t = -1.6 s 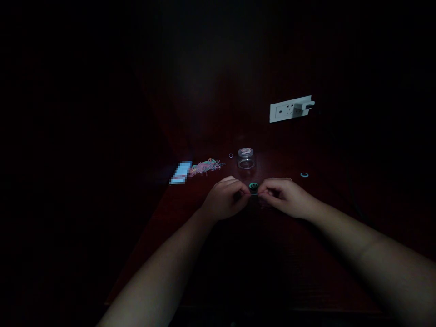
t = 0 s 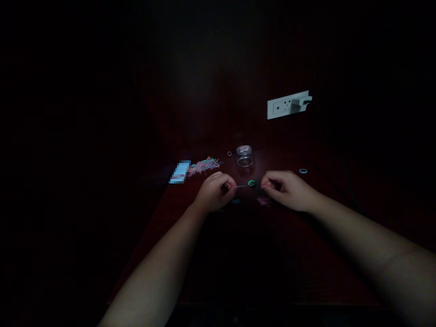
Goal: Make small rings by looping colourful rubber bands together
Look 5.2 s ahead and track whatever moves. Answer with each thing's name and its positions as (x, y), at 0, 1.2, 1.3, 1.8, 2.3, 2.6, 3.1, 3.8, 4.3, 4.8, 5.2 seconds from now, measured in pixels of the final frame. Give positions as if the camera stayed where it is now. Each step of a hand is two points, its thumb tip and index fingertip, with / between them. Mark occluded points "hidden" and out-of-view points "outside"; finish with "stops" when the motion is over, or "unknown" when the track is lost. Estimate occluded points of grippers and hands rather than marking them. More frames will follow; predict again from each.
small blue rubber band: (240, 187) (237, 189) (236, 188) (235, 195) (236, 196) (236, 197) hidden hidden hidden hidden hidden
left hand: (235, 187)/(234, 189) (230, 189)/(231, 191) (229, 189)/(230, 190) (229, 197)/(232, 199) (229, 199)/(232, 200) (229, 199)/(233, 199) (230, 199)/(231, 200) (230, 202)/(230, 203) (236, 204)/(240, 201) (239, 204)/(239, 201) (208, 177)/(210, 173)

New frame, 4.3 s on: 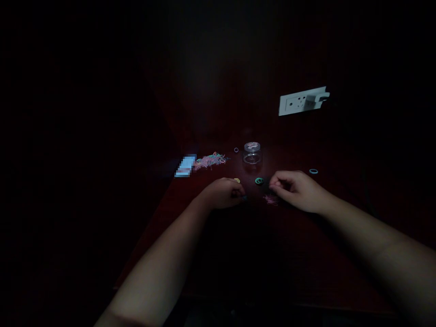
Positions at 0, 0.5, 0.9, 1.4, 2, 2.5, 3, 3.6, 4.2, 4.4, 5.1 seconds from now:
small blue-green rubber band: hidden hidden hidden hidden hidden (225, 149) (255, 179) (262, 187) stops
left hand: (241, 201)/(245, 198) (244, 201)/(245, 197) (214, 172)/(216, 168) (216, 167)/(219, 165) (235, 159)/(232, 155) (223, 147)/(224, 147) (252, 175)/(246, 173) (266, 186)/(258, 184) (262, 185)/(257, 183) (263, 186)/(257, 183) (261, 183)/(253, 182)
right hand: (269, 188)/(274, 192) (269, 188)/(275, 193) (269, 187)/(275, 193) (269, 188)/(274, 193) (273, 188)/(274, 192) (273, 188)/(273, 193) (266, 190)/(261, 183) (265, 190)/(259, 184) (266, 189)/(265, 192) stops

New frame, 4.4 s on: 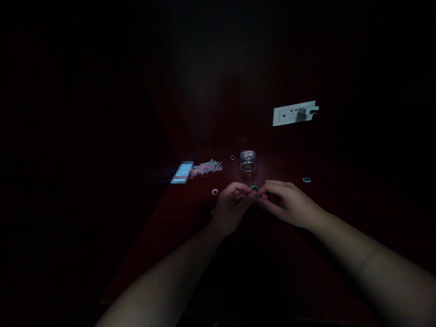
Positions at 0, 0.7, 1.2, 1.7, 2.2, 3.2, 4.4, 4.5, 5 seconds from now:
left hand: (257, 195)/(251, 193) (255, 192)/(248, 191) (250, 197)/(251, 194) (254, 201)/(255, 203) (256, 201)/(256, 204) (254, 202)/(256, 203) (254, 203)/(256, 197) (255, 204)/(257, 199) (254, 203)/(255, 203)

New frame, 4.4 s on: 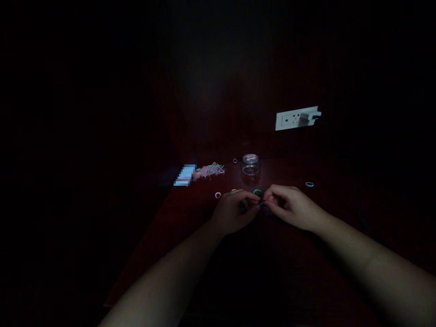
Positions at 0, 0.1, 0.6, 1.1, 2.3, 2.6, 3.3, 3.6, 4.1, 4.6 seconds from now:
right hand: (266, 204)/(267, 205) (266, 203)/(267, 205) (267, 205)/(267, 207) (267, 206)/(264, 206) (265, 206)/(267, 209) (265, 206)/(266, 209) (265, 203)/(264, 208) (266, 205)/(267, 209) (264, 207)/(267, 209) (265, 205)/(259, 200)

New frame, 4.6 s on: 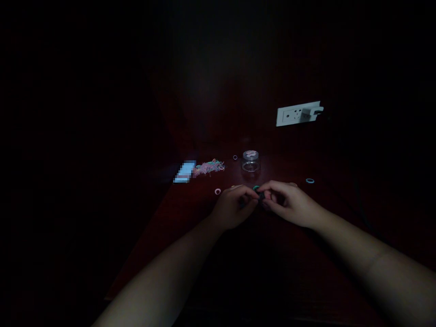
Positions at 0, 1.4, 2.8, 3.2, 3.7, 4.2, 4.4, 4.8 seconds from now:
small blue-green rubber band: (260, 198) (261, 200) (258, 201) (259, 202) (250, 199) (243, 198) stops
left hand: (256, 200)/(257, 199) (258, 202)/(257, 199) (254, 200)/(256, 200) (255, 202)/(256, 202) (246, 200)/(248, 201) (241, 198)/(241, 198) stops
right hand: (264, 201)/(259, 196) (263, 202)/(266, 202) (262, 203)/(262, 203) (262, 203)/(264, 208) (264, 198)/(269, 206) stops

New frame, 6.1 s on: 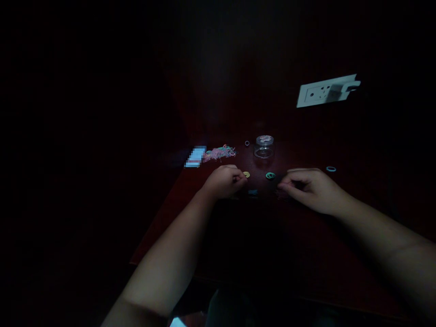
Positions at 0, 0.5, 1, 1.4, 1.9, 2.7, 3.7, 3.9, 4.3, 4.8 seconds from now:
small pastel rubber band: hidden hidden hidden (238, 162) (275, 183) stops
left hand: (245, 180)/(245, 182) (221, 168)/(221, 163) (222, 167)/(223, 162) (233, 164)/(234, 163) (268, 184)/(270, 183) (271, 185)/(272, 184) (272, 186)/(269, 185) (272, 186)/(269, 184) (270, 187)/(275, 183) (270, 186)/(271, 188)
right hand: (278, 187)/(282, 194) (278, 187)/(282, 194) (283, 181)/(288, 190) (312, 153)/(308, 163) (305, 158)/(301, 165) (279, 187)/(283, 192) stops

